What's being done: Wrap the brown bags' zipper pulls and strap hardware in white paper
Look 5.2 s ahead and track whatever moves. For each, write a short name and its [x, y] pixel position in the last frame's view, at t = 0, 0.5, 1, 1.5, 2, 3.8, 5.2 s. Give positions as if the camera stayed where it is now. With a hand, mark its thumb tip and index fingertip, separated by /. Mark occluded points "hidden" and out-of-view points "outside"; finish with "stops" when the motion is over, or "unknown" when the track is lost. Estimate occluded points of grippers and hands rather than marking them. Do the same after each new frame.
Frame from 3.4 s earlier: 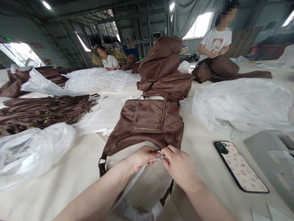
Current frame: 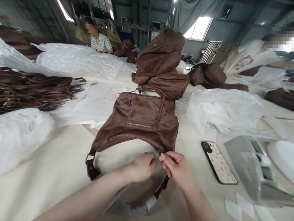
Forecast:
white paper strip: [122, 193] [119, 194] [131, 181] outside [143, 184] [127, 215] [138, 185]
left hand: [155, 160]/[155, 166] [156, 160]/[155, 167] [159, 157]/[155, 167] [154, 181]/[152, 190] [144, 182]/[142, 187] [139, 188]/[134, 202] [146, 143]/[145, 129]
right hand: [162, 155]/[160, 161] [161, 161]/[161, 170] [160, 169]/[154, 173] [155, 182]/[152, 193] [156, 178]/[152, 192] [151, 195]/[152, 215] [232, 126]/[225, 123]

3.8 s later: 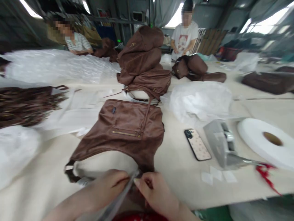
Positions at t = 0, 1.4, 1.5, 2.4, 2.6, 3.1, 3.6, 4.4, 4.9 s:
brown leather shoulder bag: [125, 130] [130, 126] [130, 125] [130, 124] [128, 122] [128, 122] [128, 122] [125, 119] [121, 121]
white paper strip: [119, 198] [128, 175] stops
white paper strip: hidden hidden hidden [96, 181] [101, 181] [114, 172] [115, 167] [112, 162] [106, 164]
white paper strip: hidden hidden hidden [108, 173] [111, 175] [143, 150] [163, 146] [193, 138] [193, 138]
left hand: [128, 177]/[126, 188] [136, 140]/[134, 128] [135, 141]/[133, 128] [111, 149]/[115, 154] [121, 151]/[117, 159] [125, 143]/[128, 151] [127, 141]/[127, 149] [121, 141]/[120, 147] [112, 138]/[112, 142]
right hand: [138, 180]/[141, 194] [204, 114]/[200, 112] [209, 113]/[205, 111] [149, 130]/[140, 122] [142, 133]/[139, 130] [165, 132]/[163, 143] unknown

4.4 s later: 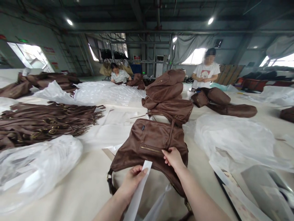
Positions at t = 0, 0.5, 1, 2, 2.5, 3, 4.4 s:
brown leather shoulder bag: [154, 145] [153, 147] [159, 153] [157, 156] [159, 153] [163, 154] [167, 152]
white paper strip: [138, 192] [131, 193] [130, 206] [124, 207] [126, 206] [127, 210] [142, 180]
left hand: [148, 168]/[145, 174] [141, 163]/[138, 167] [144, 170]/[144, 169] [143, 185]/[140, 191] [146, 183]/[143, 190] [153, 182]/[143, 193] [162, 161]/[159, 165]
right hand: [163, 149]/[165, 150] [169, 157]/[167, 158] [160, 170]/[153, 168] [165, 162]/[165, 156] [156, 169]/[153, 166] [161, 163]/[155, 158] [168, 164]/[165, 153]

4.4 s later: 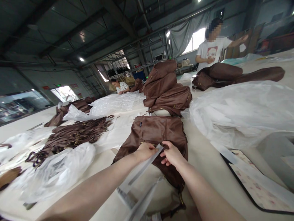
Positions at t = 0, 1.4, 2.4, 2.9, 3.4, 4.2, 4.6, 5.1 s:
brown leather shoulder bag: [156, 139] [154, 137] [150, 138] [149, 139] [148, 139] [148, 141] [148, 139] [152, 137]
white paper strip: [140, 169] [135, 166] [143, 172] [152, 158] [158, 147] [145, 169] [142, 170] [141, 173]
piece of clear tape: hidden hidden hidden hidden outside outside [154, 146] [158, 147]
right hand: [164, 152]/[163, 143] [162, 149]/[161, 151] [158, 144]/[160, 150] [262, 155]/[257, 154] outside [287, 192]/[291, 191] [152, 144]/[157, 149] [157, 148]/[160, 151]

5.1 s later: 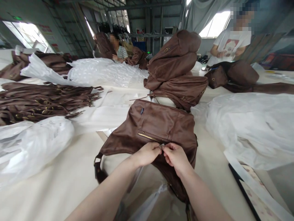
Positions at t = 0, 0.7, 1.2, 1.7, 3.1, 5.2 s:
brown leather shoulder bag: [156, 132] [159, 133] [160, 135] [160, 135] [157, 138] [167, 141]
white paper strip: [138, 175] [137, 187] [141, 179] [130, 162] [153, 187] hidden
left hand: [160, 149]/[160, 156] [163, 150]/[160, 155] [166, 146]/[163, 157] [160, 155]/[162, 155] [172, 151]/[175, 175] outside
right hand: [161, 146]/[165, 151] [161, 151]/[160, 153] [163, 151]/[163, 155] [173, 140]/[167, 155] [175, 147]/[171, 160] [181, 156]/[182, 158]

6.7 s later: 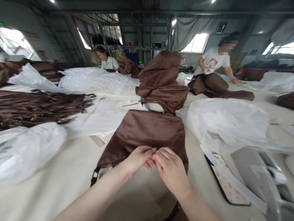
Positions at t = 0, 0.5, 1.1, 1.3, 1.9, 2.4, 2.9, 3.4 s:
brown leather shoulder bag: [148, 136] [148, 136] [153, 145] [156, 144] [150, 142] stops
small white paper square: hidden [154, 156] [154, 155] [157, 165] [159, 162] [157, 179] [157, 178] [154, 162]
left hand: [159, 149]/[159, 158] [155, 151]/[155, 164] [155, 156]/[153, 161] [160, 164]/[155, 171] [161, 162]/[159, 167] [158, 177]/[156, 181] [158, 177]/[156, 181] [152, 161]/[153, 168]
right hand: [155, 160]/[155, 166] [157, 167]/[152, 168] [166, 187]/[168, 190] [168, 174]/[176, 184] [170, 160]/[171, 163] [163, 160]/[163, 165] [162, 163]/[161, 168] [160, 163]/[160, 168]

